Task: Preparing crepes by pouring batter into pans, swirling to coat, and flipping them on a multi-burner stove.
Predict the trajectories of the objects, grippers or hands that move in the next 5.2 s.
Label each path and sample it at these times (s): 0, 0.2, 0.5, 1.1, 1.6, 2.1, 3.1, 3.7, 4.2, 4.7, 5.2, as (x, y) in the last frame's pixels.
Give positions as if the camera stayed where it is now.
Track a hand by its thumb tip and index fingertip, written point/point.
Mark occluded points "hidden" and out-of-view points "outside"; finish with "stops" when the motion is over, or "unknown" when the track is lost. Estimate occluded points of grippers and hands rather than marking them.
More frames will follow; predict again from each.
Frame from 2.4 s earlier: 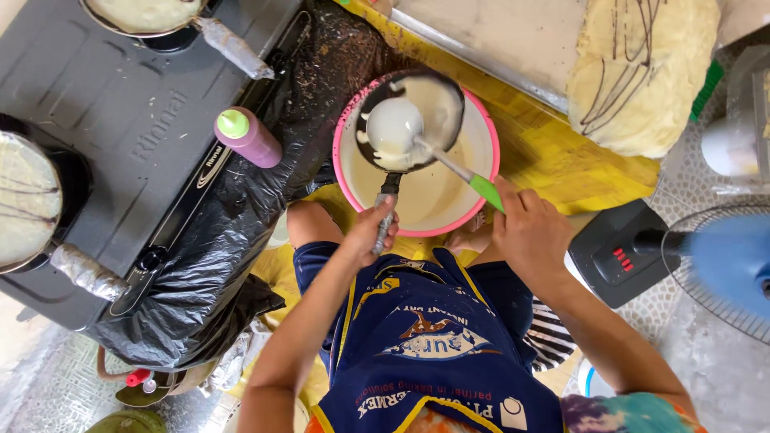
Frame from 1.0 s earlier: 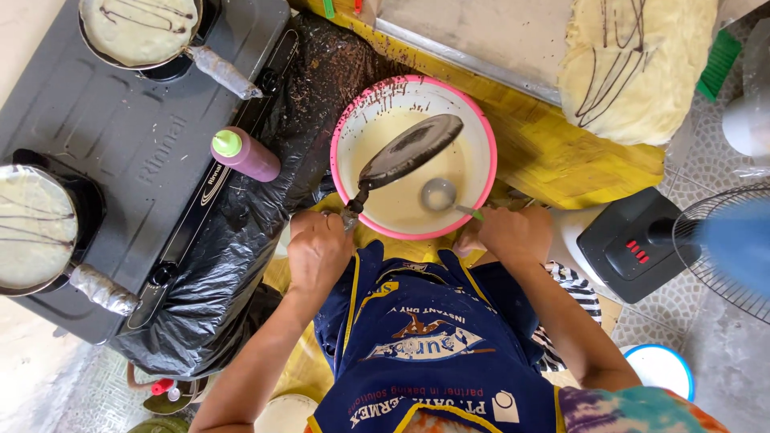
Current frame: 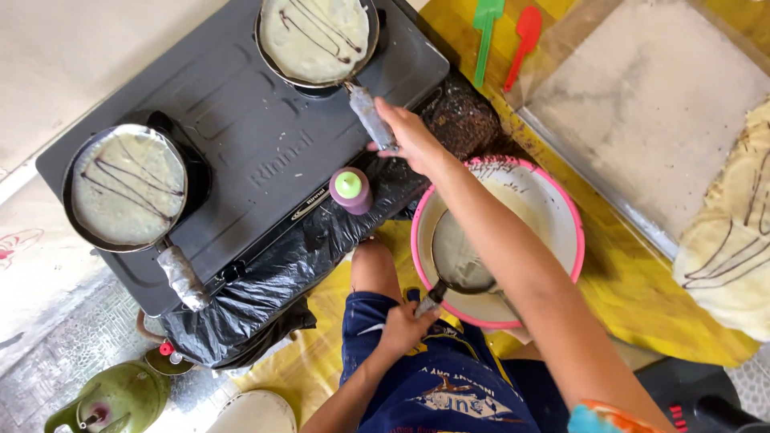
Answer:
black frying pan with wrapped handle: (467, 253) (470, 180) (339, 33) (318, 60) stops
black frying pan with wrapped handle: (316, 34) (316, 14) (522, 7) outside outside outside (247, 234) (488, 295) (498, 282) (255, 220) (228, 203)
purple squeeze bottle with green cap: (351, 191) (351, 191) (351, 191) (351, 191) (351, 191) (351, 191) (355, 190) (528, 278) (579, 338) (398, 208) (353, 195)
crepe with chocolate stripes: (315, 32) (317, 15) (518, 6) outside (751, 246) (737, 268) stops
left hand: (437, 308)/(421, 320) (434, 263)/(430, 285) (385, 119)/(391, 135) (357, 137)/(388, 136) (429, 259)/(460, 279) (471, 296)/(480, 308) (303, 334)/(303, 345) (441, 348)/(429, 362) (446, 341)/(437, 353) (305, 331)/(306, 340) (305, 324)/(318, 342)
right hand: (383, 100)/(370, 111) (364, 86)/(355, 98) (567, 134)/(528, 117) (720, 321)/(706, 325) (762, 313)/outside outside (339, 213)/(373, 170) (527, 313)/(541, 279) (551, 341)/(579, 305) (384, 227)/(404, 180) (497, 120)/(486, 117)

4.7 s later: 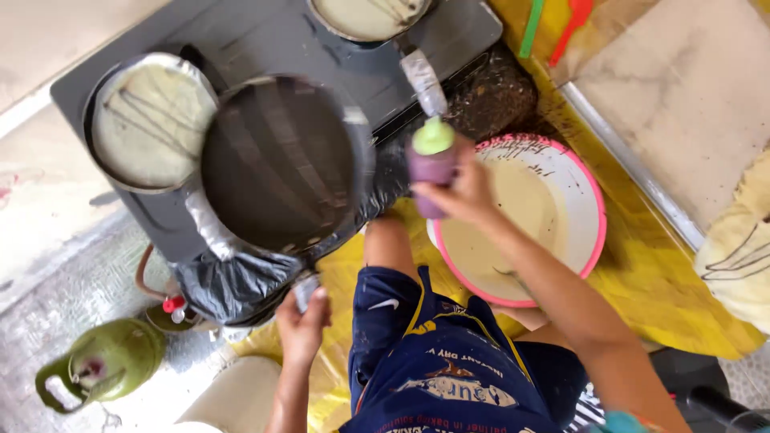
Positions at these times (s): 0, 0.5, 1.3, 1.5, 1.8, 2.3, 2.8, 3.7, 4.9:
black frying pan with wrapped handle: (286, 165) (255, 151) (600, 248) (650, 381) (652, 423) (660, 431) (502, 200) (454, 212) (491, 190)
metal ladle with green handle: (520, 281) (520, 281) (520, 281) (520, 281) (520, 281) (520, 281) (520, 281) (533, 280) (589, 235)
purple squeeze bottle with green cap: (432, 168) (380, 155) stops
red spatula: (570, 26) (573, 15) (637, 301) (633, 418) outside outside (604, 191) hidden hidden
left hand: (323, 288)/(323, 298) (332, 277)/(340, 297) (522, 303)/(500, 312) (561, 393)/(530, 390) (570, 422)/(540, 413) (566, 402)/(542, 408) (448, 302)/(430, 314) (412, 280)/(391, 295) (441, 250)/(436, 271)
right hand: (416, 187)/(442, 139) (533, 91)/(523, 87) (639, 328)/(649, 315) outside outside outside (601, 226)/(604, 198) (542, 297)/(545, 298) (618, 303)/(628, 278)

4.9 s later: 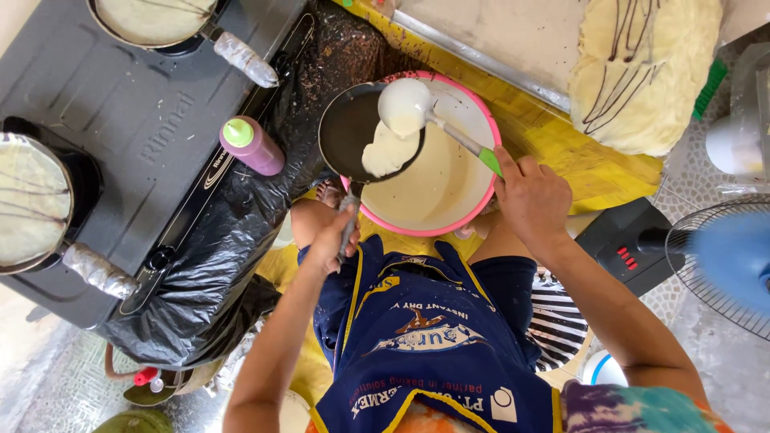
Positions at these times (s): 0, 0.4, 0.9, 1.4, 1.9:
black frying pan with wrapped handle: (371, 132) (379, 106) (420, 162) (432, 150) (409, 145)
metal ladle with green handle: (448, 129) (436, 136) (452, 150) (489, 142) (480, 175)
left hand: (352, 205)/(359, 226) (387, 202)/(395, 217) (391, 203)/(384, 225) (392, 220)/(388, 238) (370, 216)/(349, 220)
right hand: (502, 178)/(498, 152) (501, 189)/(493, 163) (487, 194)/(492, 172) (522, 198)/(532, 176) (510, 208)/(513, 189)

